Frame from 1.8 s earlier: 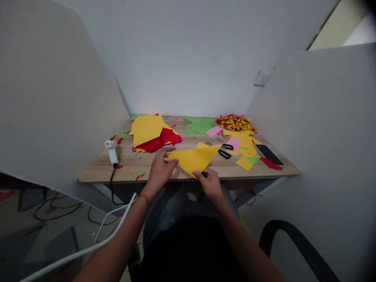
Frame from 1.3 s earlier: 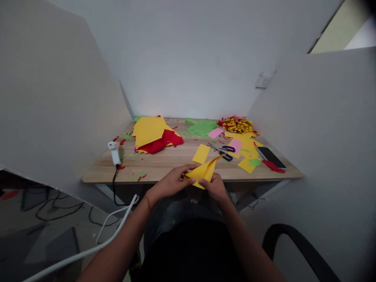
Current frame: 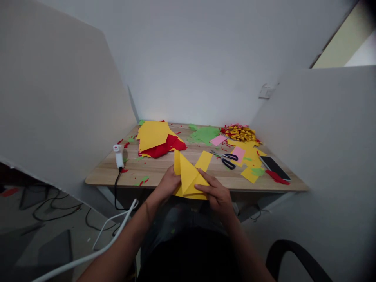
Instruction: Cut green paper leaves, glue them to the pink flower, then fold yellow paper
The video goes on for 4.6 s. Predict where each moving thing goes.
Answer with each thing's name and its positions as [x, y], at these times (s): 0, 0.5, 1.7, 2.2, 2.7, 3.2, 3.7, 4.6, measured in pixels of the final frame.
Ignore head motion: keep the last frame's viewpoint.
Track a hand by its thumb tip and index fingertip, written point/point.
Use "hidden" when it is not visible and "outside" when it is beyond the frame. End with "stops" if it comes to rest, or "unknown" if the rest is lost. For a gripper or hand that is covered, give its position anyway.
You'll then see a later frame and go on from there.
creased yellow paper sheet: [189, 179] [195, 167] [210, 181] [212, 181] [204, 175] [205, 177] [200, 193] [205, 195]
left hand: [193, 174]/[190, 168] [188, 164]/[192, 167] [199, 174]/[196, 166] [202, 175]/[192, 169] [201, 170]/[199, 169] [204, 176]/[198, 170] [206, 183]/[196, 169] [199, 176]/[188, 183]
right hand: [207, 188]/[195, 185] [208, 187]/[193, 176] [212, 179]/[209, 179] [213, 182]/[211, 179] [211, 187]/[208, 183] [207, 181]/[209, 182] [216, 179]/[221, 176] [224, 184]/[231, 171]

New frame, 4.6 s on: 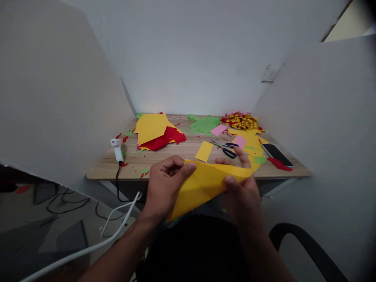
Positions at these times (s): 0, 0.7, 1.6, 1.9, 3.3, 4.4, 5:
creased yellow paper sheet: [204, 185] [207, 186] [208, 187] [208, 191] [195, 207] [165, 168] [205, 188]
left hand: [197, 165]/[185, 173] [200, 167]/[191, 174] [206, 176]/[201, 177] [208, 179]/[200, 187] [208, 178]/[201, 184] [159, 141]/[152, 147] [201, 180]/[193, 188]
right hand: [223, 173]/[230, 159] [217, 174]/[224, 187] [216, 178]/[219, 186] [215, 179]/[221, 189] [199, 180]/[204, 193] [204, 177]/[201, 171] [211, 170]/[210, 176]

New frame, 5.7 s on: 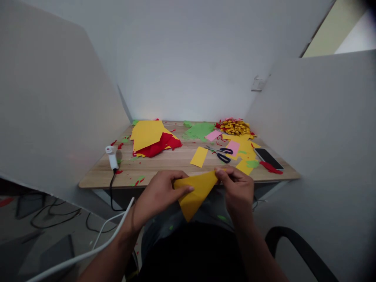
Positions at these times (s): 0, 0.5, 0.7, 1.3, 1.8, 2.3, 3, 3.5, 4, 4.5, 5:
creased yellow paper sheet: [194, 192] [194, 185] [193, 186] [195, 185] [196, 184] [194, 186] [195, 185] [203, 195] stops
left hand: [195, 187]/[191, 189] [189, 174]/[183, 163] [189, 177]/[182, 164] [188, 171]/[183, 169] [186, 171]/[182, 161] [191, 175]/[190, 179] [192, 174]/[187, 181] [200, 180]/[196, 189] [196, 177]/[190, 185] [200, 180]/[195, 186] [196, 176]/[191, 184]
right hand: [216, 169]/[217, 176] [212, 174]/[210, 171] [202, 178]/[201, 175] [206, 176]/[206, 173] [206, 179]/[207, 174] [203, 180]/[202, 176] [205, 177]/[202, 175] [228, 161]/[226, 173] [228, 169]/[221, 174] [229, 167]/[231, 180] [235, 163]/[229, 173]

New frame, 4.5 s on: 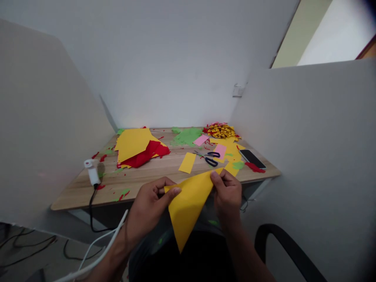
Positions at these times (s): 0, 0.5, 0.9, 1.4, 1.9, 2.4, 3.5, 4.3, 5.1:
creased yellow paper sheet: [188, 202] [186, 202] [188, 201] [181, 216] [178, 223] [158, 206] [180, 187] [181, 195] [173, 189]
left hand: [182, 188]/[179, 195] [179, 185]/[175, 193] [182, 192]/[180, 199] [186, 198]/[177, 212] [186, 193]/[185, 194] [154, 168]/[150, 170] [170, 179]/[172, 184] [178, 186]/[176, 189] [174, 181]/[171, 182]
right hand: [211, 172]/[215, 185] [216, 168]/[212, 178] [203, 176]/[203, 184] [191, 184]/[196, 197] [182, 191]/[188, 203] [173, 198]/[179, 208] [189, 185]/[190, 186] [185, 187]/[188, 184] [183, 187]/[188, 206]

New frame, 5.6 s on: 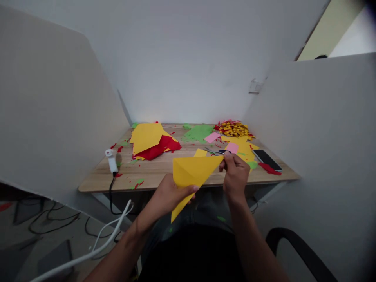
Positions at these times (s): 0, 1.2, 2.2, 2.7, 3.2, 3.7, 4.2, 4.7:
creased yellow paper sheet: [189, 174] [201, 150] [192, 153] [193, 156] [192, 153] [192, 152] [192, 152] [196, 146]
left hand: [200, 188]/[197, 186] [193, 160]/[190, 156] [192, 151]/[189, 145] [191, 150]/[189, 143] unknown
right hand: [225, 154]/[221, 167] [209, 150]/[210, 159] [188, 166]/[194, 148] [192, 161]/[194, 150] [191, 163]/[193, 152] [194, 159]/[194, 151] [197, 157]/[197, 151] [200, 156]/[199, 154]

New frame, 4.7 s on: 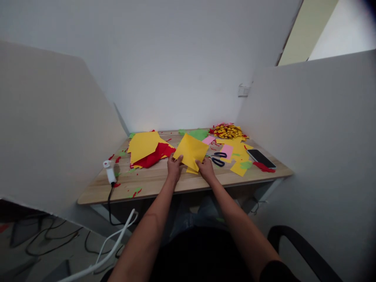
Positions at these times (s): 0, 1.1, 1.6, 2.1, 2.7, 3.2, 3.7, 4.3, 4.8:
creased yellow paper sheet: [191, 151] [190, 159] [187, 158] stops
left hand: [183, 155]/[179, 153] [179, 158]/[179, 156] [182, 156]/[186, 154] [185, 159]/[188, 156] [185, 158]/[188, 155] [189, 162]/[190, 158] stops
right hand: [195, 160]/[194, 158] [199, 156]/[199, 154] [196, 162]/[195, 158] [196, 160]/[194, 159] [189, 168]/[189, 160] [192, 164]/[191, 163] stops

